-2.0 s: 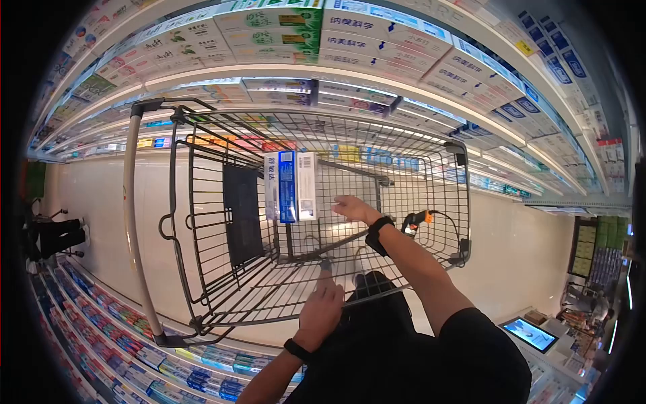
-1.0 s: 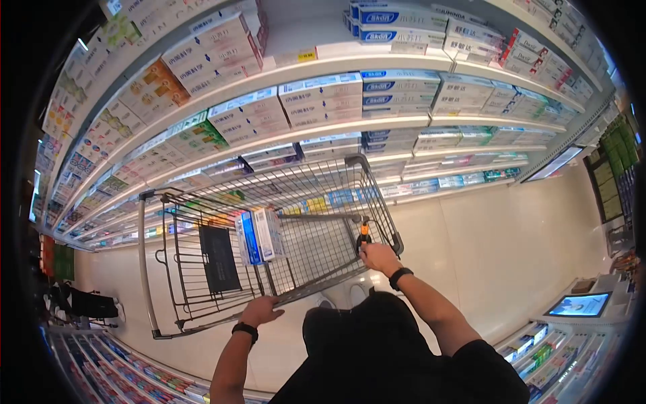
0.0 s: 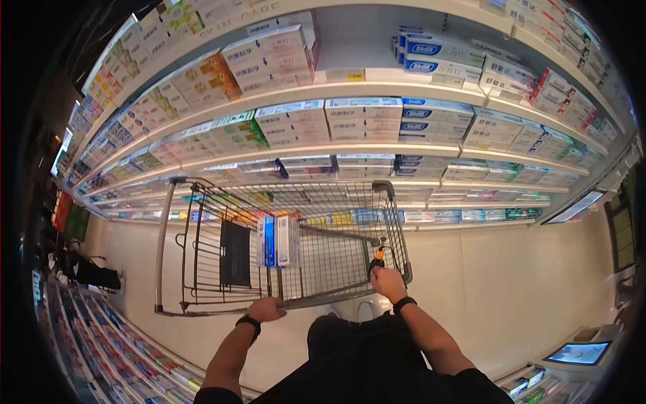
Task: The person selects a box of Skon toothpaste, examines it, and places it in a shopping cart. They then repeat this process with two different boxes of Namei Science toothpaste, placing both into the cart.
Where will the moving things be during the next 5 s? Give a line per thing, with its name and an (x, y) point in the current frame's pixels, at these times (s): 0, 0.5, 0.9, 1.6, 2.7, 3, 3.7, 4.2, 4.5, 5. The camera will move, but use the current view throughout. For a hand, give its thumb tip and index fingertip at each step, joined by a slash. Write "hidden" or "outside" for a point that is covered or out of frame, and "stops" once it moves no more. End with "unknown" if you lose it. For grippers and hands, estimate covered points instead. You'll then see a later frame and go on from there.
metal wire shopping cart: (293, 245) (284, 249) (275, 247) (257, 246) (252, 244) stops
left hand: (284, 313)/(281, 305) (273, 313)/(272, 303) (252, 309)/(251, 300) (220, 300)/(221, 292) (214, 298)/(219, 285) stops
right hand: (373, 275)/(376, 276) (361, 277)/(363, 275) (338, 280)/(340, 278) (298, 278)/(303, 278) (271, 109)/(280, 87) (290, 45)/(309, 28) (286, 46)/(299, 24) (290, 53)/(298, 26) stops

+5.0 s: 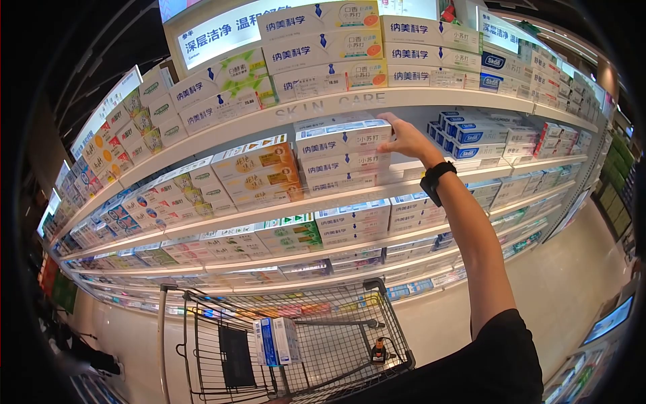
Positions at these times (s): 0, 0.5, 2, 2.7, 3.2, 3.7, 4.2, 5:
white and pink Namei toothpaste box: (344, 138) (344, 137) (320, 182) (297, 386) (299, 377) (281, 378) (301, 376) (282, 369)
left hand: outside/(292, 398) outside/(291, 398) outside/(291, 399) (266, 403)/(267, 375) (250, 383)/(261, 377) outside outside/(277, 390) outside/(273, 382)
right hand: (379, 150)/(379, 119) (379, 150)/(378, 120) (351, 190)/(344, 163) (318, 393)/(311, 373) (324, 375)/(327, 353) (303, 376)/(300, 355) (292, 387)/(302, 359) (276, 402)/(283, 371)

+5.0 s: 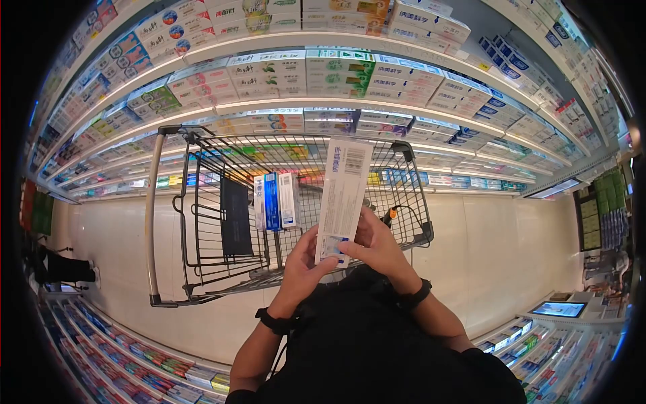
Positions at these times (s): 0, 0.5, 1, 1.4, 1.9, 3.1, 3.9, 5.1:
white and pink Namei toothpaste box: (343, 202) (362, 199) (361, 197) (362, 191) (365, 192) (314, 200) (306, 197) (321, 187)
left hand: (338, 260)/(323, 224) (348, 259)/(337, 223) (331, 249)/(330, 223) (360, 258)/(330, 210) (353, 252)/(335, 214) (319, 274)/(314, 254) (320, 272)/(314, 260) (322, 278)/(317, 258)
right hand: (341, 245)/(346, 203) (355, 240)/(359, 204) (356, 235)/(357, 204) (355, 230)/(360, 197) (357, 232)/(362, 199) (315, 214)/(319, 207) (310, 211)/(315, 208) (440, 27)/(433, 9)

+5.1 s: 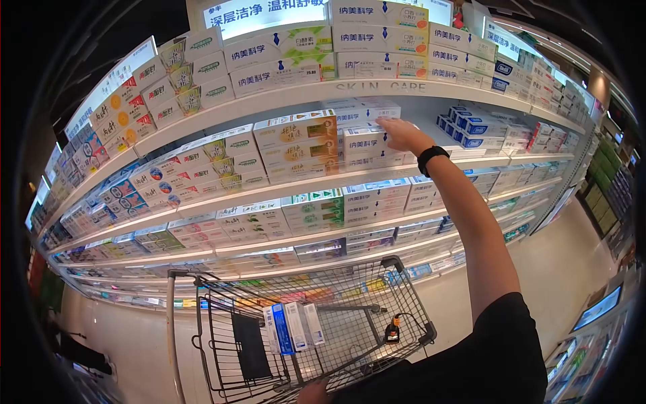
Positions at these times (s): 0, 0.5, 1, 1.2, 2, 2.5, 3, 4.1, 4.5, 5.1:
white and pink Namei toothpaste box: (371, 139) (395, 165) (378, 326) (380, 325) (401, 304) (399, 305) (400, 313) (397, 306) (394, 308) (390, 314)
left hand: (334, 392)/(327, 376) (346, 380)/(337, 358) (334, 317)/(354, 315) (343, 328)/(347, 316) (360, 321)/(359, 308) (358, 322)/(356, 306) (347, 314)/(352, 303) (351, 314)/(356, 304) (352, 312)/(352, 303) (346, 309)/(356, 303)
right hand: (390, 141)/(379, 123) (416, 174)/(411, 151) (400, 325)/(393, 313) (408, 334)/(411, 313) (439, 295)/(428, 289) (435, 298)/(426, 285) (436, 287)/(425, 288) (431, 304)/(424, 278) (430, 307)/(424, 287) (423, 321)/(425, 293)

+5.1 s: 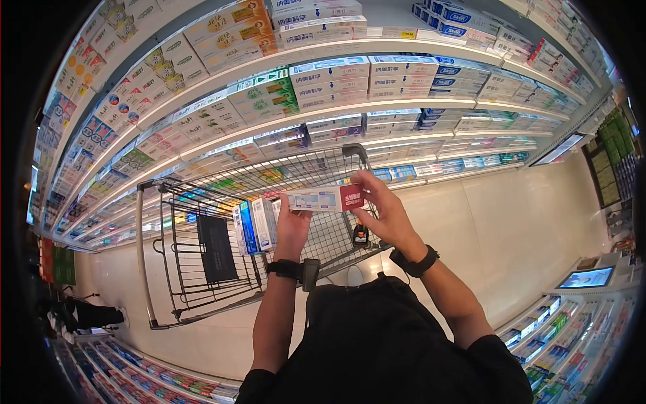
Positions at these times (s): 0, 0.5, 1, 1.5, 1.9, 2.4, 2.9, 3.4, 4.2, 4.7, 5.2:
white and pink Namei toothpaste box: (321, 199) (326, 197) (367, 210) (340, 208) (307, 230) (283, 220) (290, 222) (280, 222) (289, 212) (282, 222) (283, 223)
left hand: (282, 194)/(296, 189) (286, 197)/(297, 191) (362, 226)/(352, 189) (331, 218)/(313, 189) (272, 219)/(269, 212) (264, 275)/(256, 261) (263, 269)/(256, 253) (269, 247)/(269, 221) (291, 270)/(279, 254) (292, 288)/(287, 269) (291, 287)/(287, 267)
right hand: (357, 211)/(357, 174) (360, 210)/(358, 177) (364, 210)/(365, 191) (359, 232)/(359, 210) (317, 236)/(315, 228) (283, 223)/(289, 224) (290, 220)/(300, 219) (276, 196)/(281, 217) (290, 219)/(294, 223) (283, 227)/(289, 230) (285, 227)/(289, 231)

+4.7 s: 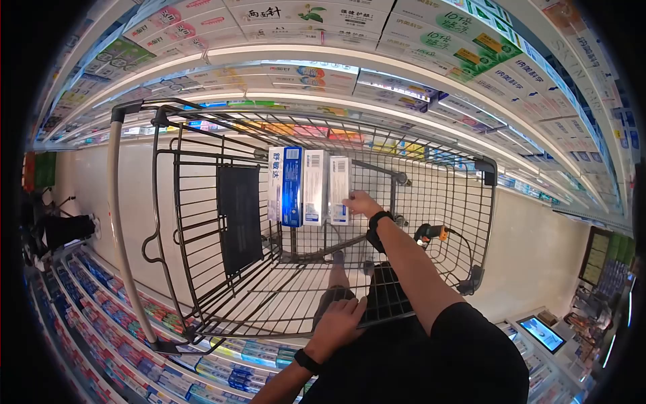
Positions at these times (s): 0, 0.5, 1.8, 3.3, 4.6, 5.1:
white and pink Namei toothpaste box: (339, 190) (336, 188) (411, 263) (411, 263) hidden hidden
white and pink Namei toothpaste box: hidden hidden hidden (609, 282) (551, 338) (545, 321)
left hand: (367, 327)/(365, 300) (366, 325)/(366, 298) (376, 333)/(376, 316) (452, 343)/(466, 310) (531, 388)/(550, 334) (521, 351)/(522, 313)

